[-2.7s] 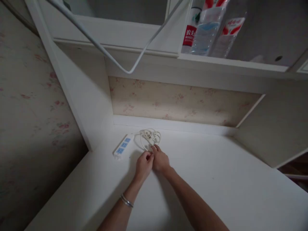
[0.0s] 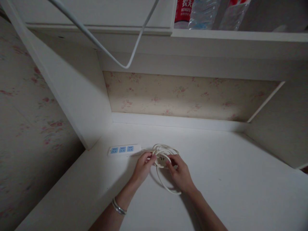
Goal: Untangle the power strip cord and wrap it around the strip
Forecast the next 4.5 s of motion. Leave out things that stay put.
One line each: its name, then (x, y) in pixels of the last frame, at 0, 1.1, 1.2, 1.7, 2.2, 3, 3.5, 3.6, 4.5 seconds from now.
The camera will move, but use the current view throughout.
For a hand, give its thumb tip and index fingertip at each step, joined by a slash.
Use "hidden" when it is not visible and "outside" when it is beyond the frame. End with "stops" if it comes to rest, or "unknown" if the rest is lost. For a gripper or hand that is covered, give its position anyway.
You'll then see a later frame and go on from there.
left hand: (156, 156)/(157, 157) (157, 156)/(155, 152) (157, 156)/(154, 151) (159, 160)/(158, 157) (158, 158)/(157, 154) (159, 161)/(162, 157) (159, 164)/(162, 164) (158, 163)/(161, 161) (161, 161)/(159, 154)
right hand: (167, 161)/(166, 159) (169, 160)/(167, 156) (169, 160)/(167, 156) (169, 159)/(167, 156) (169, 159)/(168, 156) (171, 158)/(170, 155) (170, 159)/(169, 155) (169, 161)/(168, 158) (163, 166)/(161, 166)

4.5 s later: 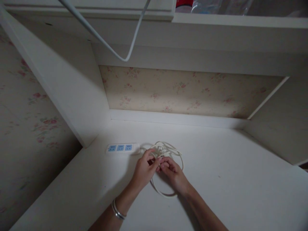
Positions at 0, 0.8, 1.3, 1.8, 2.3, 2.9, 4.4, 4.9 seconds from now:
left hand: (160, 159)/(157, 152) (157, 158)/(158, 154) (154, 152)/(152, 149) (154, 158)/(154, 159) (158, 163)/(156, 160) (158, 160)/(160, 158) (148, 163)/(161, 158) (150, 168)/(156, 156)
right hand: (162, 165)/(159, 164) (181, 152)/(180, 147) (196, 149)/(200, 149) (186, 150)/(191, 149) (187, 148)/(189, 147) (181, 158)/(174, 154) (157, 174)/(155, 168) (168, 159)/(166, 155)

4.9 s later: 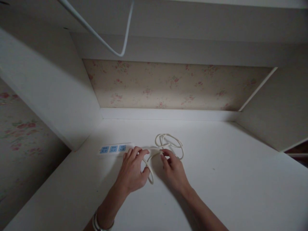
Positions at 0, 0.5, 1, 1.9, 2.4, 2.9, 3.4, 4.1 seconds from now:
white power strip with cord: (115, 149) (121, 148) (124, 148) (124, 146) (124, 146) (125, 146) stops
left hand: (144, 167)/(150, 155) (157, 172)/(152, 174) unknown
right hand: (163, 156)/(161, 152) (171, 149)/(171, 149) (163, 153)/(164, 154) (155, 167)/(151, 155) (158, 162)/(155, 154) (170, 149)/(170, 148) (190, 143)/(190, 138) (154, 165)/(152, 170)

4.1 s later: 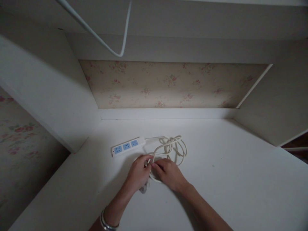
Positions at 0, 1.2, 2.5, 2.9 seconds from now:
right hand: (155, 164)/(153, 169) (187, 143)/(181, 140) (148, 172)/(148, 182) (166, 162)/(160, 159)

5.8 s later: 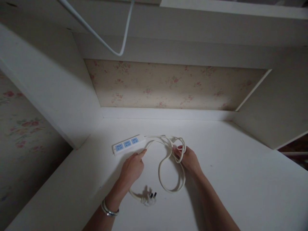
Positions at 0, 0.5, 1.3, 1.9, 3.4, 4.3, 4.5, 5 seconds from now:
left hand: (138, 161)/(146, 150) (140, 161)/(148, 150) (142, 162)/(151, 153) (145, 159)/(152, 150) (151, 163)/(149, 166) (156, 163)/(154, 167) (152, 159)/(151, 162) (143, 150)/(142, 154)

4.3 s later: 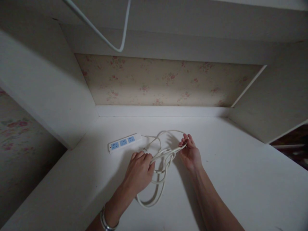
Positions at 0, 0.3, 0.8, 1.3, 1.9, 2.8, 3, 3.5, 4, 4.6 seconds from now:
white power strip with cord: (124, 142) (124, 142) (119, 140) (119, 140) (119, 140) (117, 140) stops
left hand: (153, 161)/(152, 165) (150, 157)/(149, 160) (140, 148)/(139, 153) (140, 150)/(139, 147) (154, 164)/(157, 163) (151, 152)/(155, 155) (152, 153)/(160, 159) (156, 164)/(162, 159) (148, 197)/(158, 188) (155, 154)/(168, 163)
right hand: (187, 139)/(189, 135) (193, 137)/(195, 135) (195, 138)/(200, 135) (177, 141)/(178, 137) (162, 149)/(161, 153) unknown

